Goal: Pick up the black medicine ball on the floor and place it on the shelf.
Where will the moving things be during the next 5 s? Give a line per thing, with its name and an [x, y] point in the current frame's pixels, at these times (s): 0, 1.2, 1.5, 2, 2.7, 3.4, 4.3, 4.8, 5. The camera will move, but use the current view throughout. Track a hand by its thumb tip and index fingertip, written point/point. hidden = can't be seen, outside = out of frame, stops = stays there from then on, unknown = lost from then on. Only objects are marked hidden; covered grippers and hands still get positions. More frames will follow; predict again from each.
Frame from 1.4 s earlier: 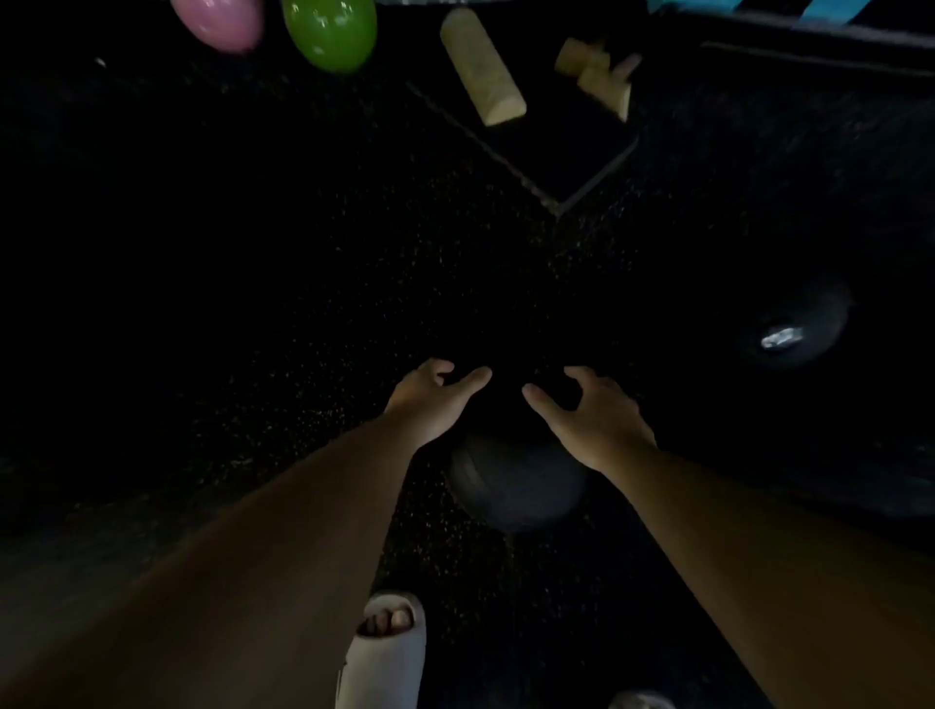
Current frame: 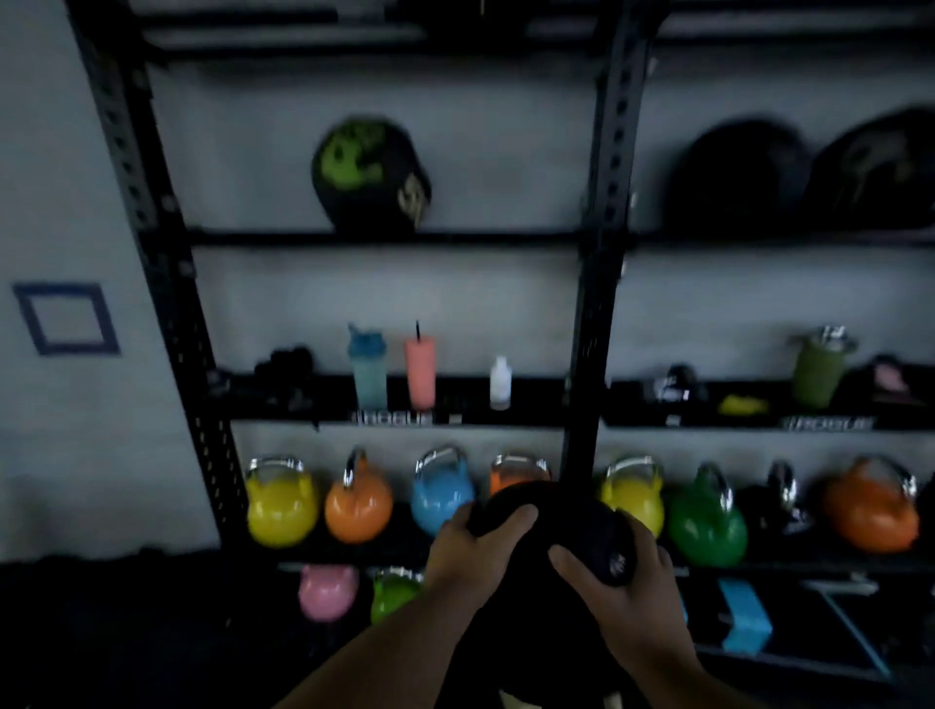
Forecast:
small black medicine ball: [546, 582] [543, 142] [527, 194] [526, 196] [538, 195] stops
left hand: [530, 512]/[505, 512] [533, 91]/[504, 122] [523, 167]/[507, 176] [523, 177]/[500, 174] [712, 395]/[681, 386] outside/[835, 667] outside outside outside
right hand: [552, 557]/[611, 515] [544, 115]/[586, 106] [527, 164]/[538, 154] [528, 177]/[538, 160] [729, 387]/[742, 368] outside outside outside outside

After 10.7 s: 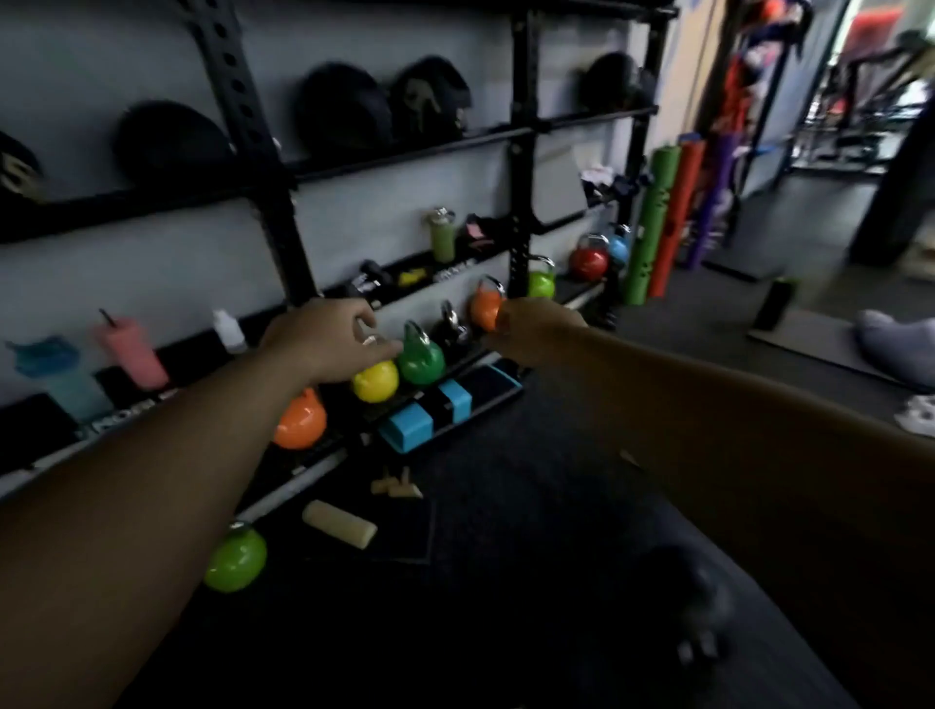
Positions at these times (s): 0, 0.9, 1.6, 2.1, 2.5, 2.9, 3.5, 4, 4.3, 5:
black medicine ball with purple tag: [679, 601] [679, 601] [679, 601] [691, 602] [681, 598] [662, 500] [602, 162] outside outside outside
left hand: [414, 352]/[383, 338] [823, 470]/[773, 448] [742, 474]/[712, 464] [680, 540]/[654, 545] [658, 541]/[652, 565] [643, 466]/[627, 471] [574, 144]/[556, 155] outside outside outside
right hand: [488, 341]/[506, 335] [858, 489]/[864, 471] [752, 489]/[770, 489] [694, 549]/[710, 556] [680, 545]/[698, 547] [674, 480]/[691, 469] [611, 166]/[629, 143] outside outside outside

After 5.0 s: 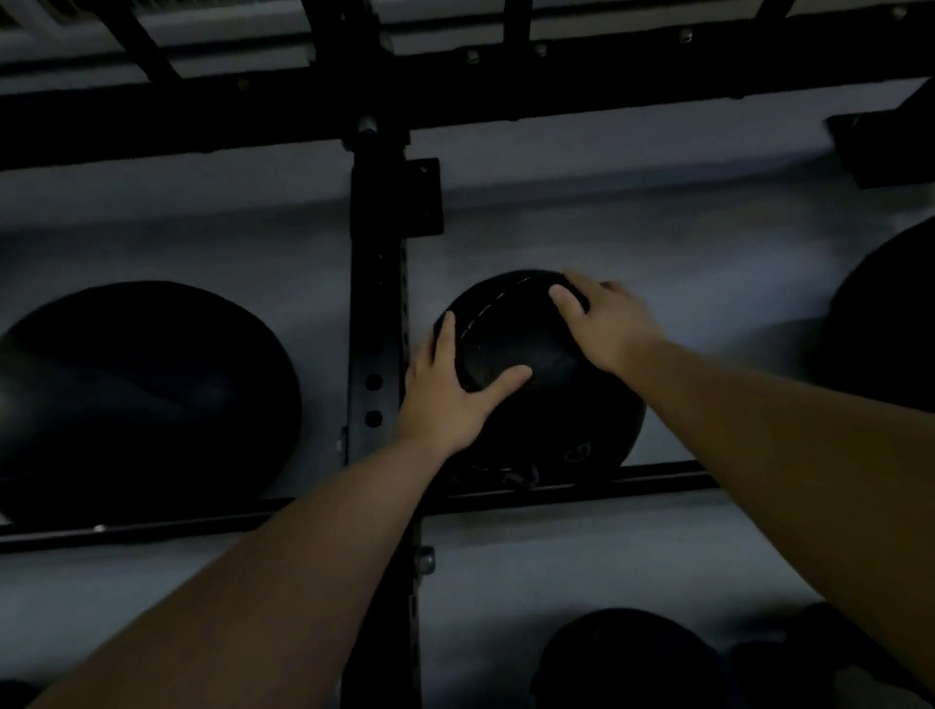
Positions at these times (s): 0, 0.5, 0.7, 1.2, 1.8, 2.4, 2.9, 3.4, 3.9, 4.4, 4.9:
black medicine ball with purple tag: [538, 380] [520, 387] [534, 373] [659, 301] stops
left hand: [527, 364]/[450, 314] [505, 388]/[442, 337] [527, 404]/[460, 347] [741, 675]/[623, 587] unknown
right hand: [547, 292]/[567, 272] [514, 342]/[548, 287] [523, 366]/[558, 298] outside unknown

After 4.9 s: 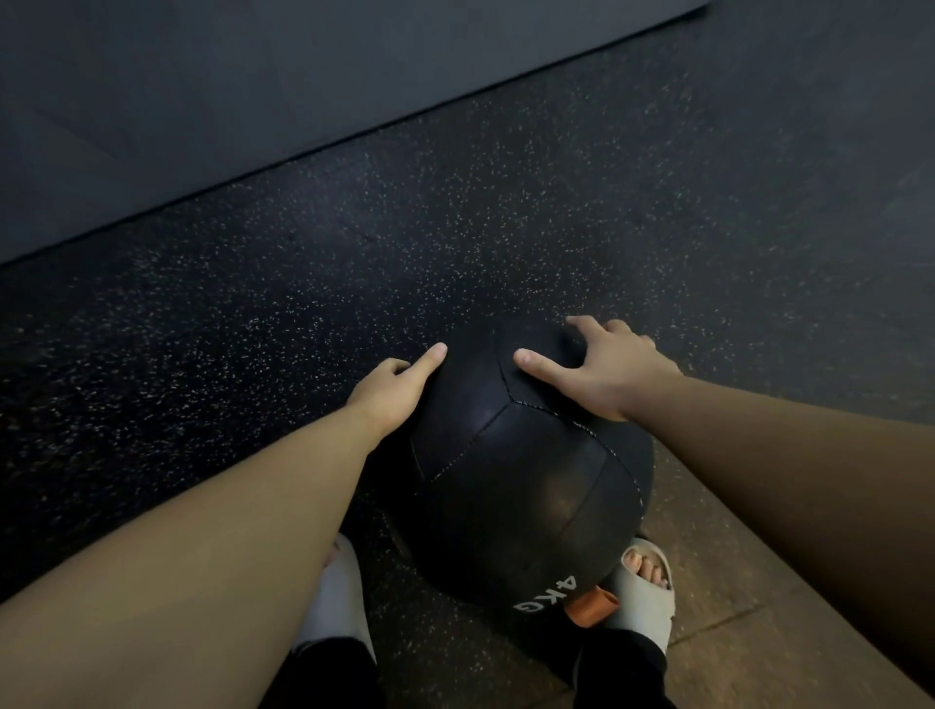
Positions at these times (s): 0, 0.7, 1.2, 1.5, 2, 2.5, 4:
black 4 kg medicine ball with orange tag: [523, 471] [503, 470] hidden hidden hidden hidden hidden
left hand: [443, 338]/[422, 371] [372, 388]/[405, 426] outside unknown
right hand: [517, 350]/[568, 320] [498, 348]/[563, 324] unknown

